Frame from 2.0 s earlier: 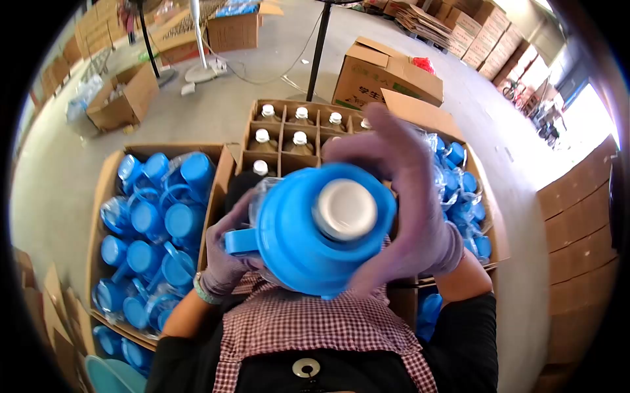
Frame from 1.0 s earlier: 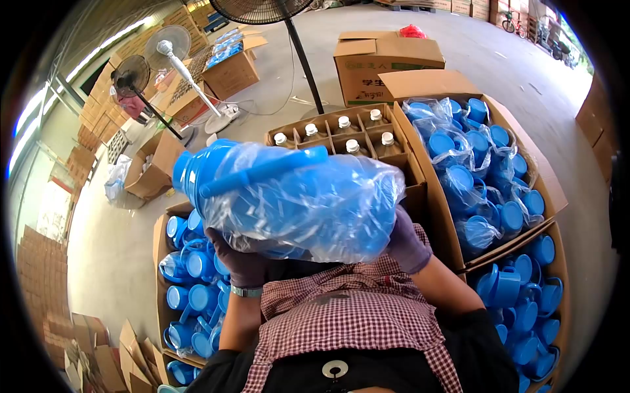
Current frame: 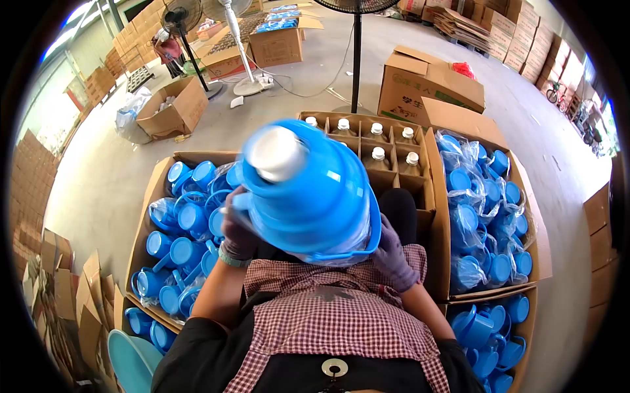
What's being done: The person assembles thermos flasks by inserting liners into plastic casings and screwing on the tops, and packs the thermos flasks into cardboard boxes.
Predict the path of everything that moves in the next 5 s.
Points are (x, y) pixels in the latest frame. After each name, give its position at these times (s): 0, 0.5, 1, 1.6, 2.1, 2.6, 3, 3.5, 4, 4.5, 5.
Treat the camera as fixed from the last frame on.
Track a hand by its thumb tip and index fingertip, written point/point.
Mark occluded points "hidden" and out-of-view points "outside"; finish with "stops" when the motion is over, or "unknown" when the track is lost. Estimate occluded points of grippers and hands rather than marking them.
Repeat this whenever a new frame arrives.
blue thermos flask in plastic bag: (310, 196) (372, 262) (409, 271) (543, 262) (533, 254) (527, 237) (524, 239) (511, 222) (490, 225) stops
left hand: (213, 215)/(247, 183) (334, 273)/(346, 230) (461, 274)/(477, 267) (487, 275)/(498, 265) (489, 241)/(482, 231) (488, 251)/(492, 251) (481, 234)/(483, 231) (477, 254)/(492, 218) (474, 254)/(483, 239) (477, 222)/(484, 207) (477, 274)/(494, 261)
right hand: (359, 243)/(363, 218) (398, 336)/(431, 255) (422, 321)/(448, 296) (545, 302)/(564, 305) (552, 297)/(561, 293) (554, 252)/(568, 232) (553, 266)/(558, 237) (530, 224)/(523, 206) (498, 221)/(500, 208) (495, 263)/(508, 248) (493, 276)/(497, 248)

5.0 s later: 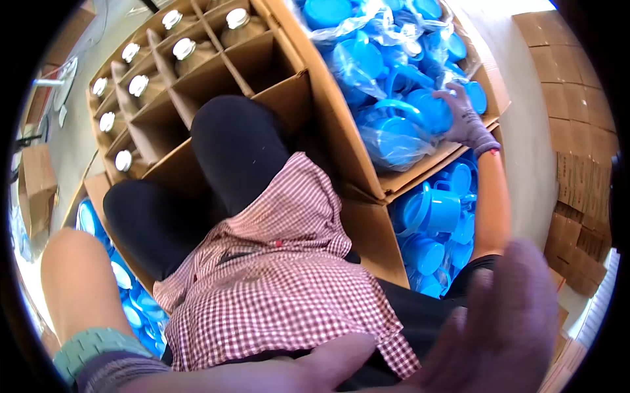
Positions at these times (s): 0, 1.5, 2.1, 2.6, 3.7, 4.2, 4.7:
blue plastic cup lid: (430, 111) (476, 54) (415, 50) stops
blue thermos casing in plastic bag: (404, 110) (404, 110) (417, 113) (428, 118) (416, 114) (464, 123) outside
blue thermos screw top: hidden (451, 113) hidden hidden (441, 112) (522, 137) (424, 109)
left hand: (397, 359)/(442, 329) (124, 201)/(115, 174) (121, 227)/(111, 207) (142, 224)/(131, 198) (149, 233)/(139, 209) (142, 239)/(130, 213) unknown
right hand: (440, 133)/(435, 94) (467, 68)/(491, 44) (435, 106)/(437, 99) (425, 107)/(424, 103) (381, 94)/(396, 102) (528, 122)/(517, 99) unknown

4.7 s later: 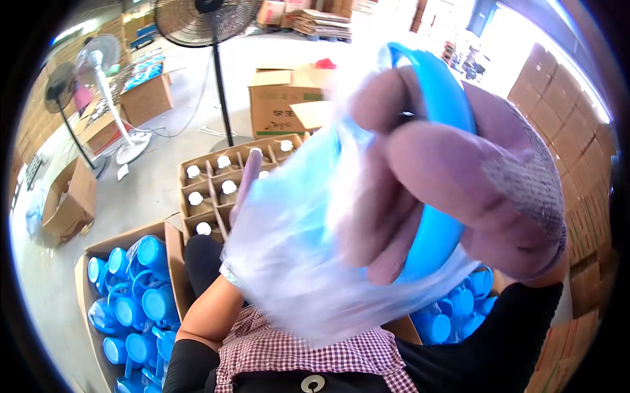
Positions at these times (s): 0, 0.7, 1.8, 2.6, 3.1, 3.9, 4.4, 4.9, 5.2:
blue thermos casing in plastic bag: (320, 216) (271, 255) (245, 245) (245, 242) (253, 252) (249, 239) stops
blue thermos screw top: (390, 192) (273, 185) (215, 167) (217, 162) (224, 173) (230, 158) (196, 164) (191, 145) (167, 181)
silver glass thermos liner: (299, 175) (299, 175) (299, 175) (299, 175) (299, 175) (299, 175) (297, 171) (266, 98) (224, 131)
left hand: (278, 196)/(263, 157) (243, 248)/(252, 245) (195, 204)/(201, 198) (190, 201)/(203, 196) (221, 212)/(208, 200) (210, 168)/(225, 170) (167, 163)/(182, 155) (180, 138)/(202, 133) (147, 177)/(175, 173)
right hand: (425, 100)/(373, 104) (310, 211)/(292, 174) (243, 213)/(238, 179) (261, 189)/(252, 167) (263, 182)/(258, 181) (256, 173)/(243, 161) (294, 171)/(297, 155) (279, 16)/(273, 17) (217, 52)/(214, 54)

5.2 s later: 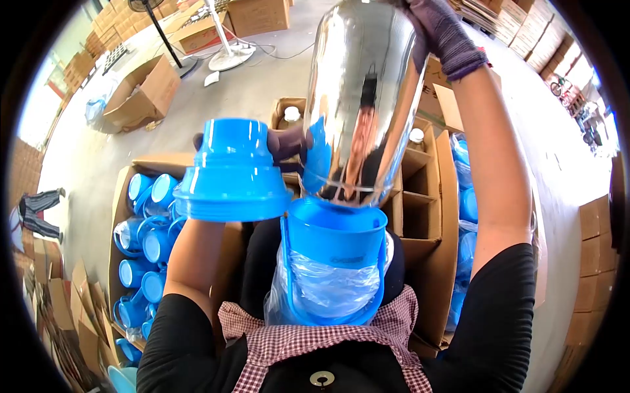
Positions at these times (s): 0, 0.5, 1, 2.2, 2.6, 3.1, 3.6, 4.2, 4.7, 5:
blue thermos casing in plastic bag: (333, 265) (333, 265) (333, 265) (333, 274) (328, 295) (311, 333) (308, 365) (303, 362) (338, 327) (286, 359)
blue thermos screw top: (234, 172) (280, 111) (344, 179) (338, 186) (322, 223) (378, 251) (386, 361) outside (424, 293) outside
silver glass thermos liner: (362, 103) (335, 199) hidden (340, 150) (369, 151) hidden hidden hidden hidden hidden
left hand: (207, 138)/(257, 142) (242, 94)/(284, 89) (324, 151)/(361, 152) (322, 180)/(330, 160) (335, 204)/(354, 192) (314, 347)/(300, 248) outside/(311, 328) (275, 348)/(305, 311) (319, 366)/(318, 295) (244, 368)/(293, 325)
right hand: outside (329, 161)/(345, 147) (375, 139)/(371, 124) (368, 176)/(360, 141) (337, 202)/(308, 141) (372, 206)/(372, 192) (368, 374)/(411, 267) outside (441, 265)/(437, 252) outside

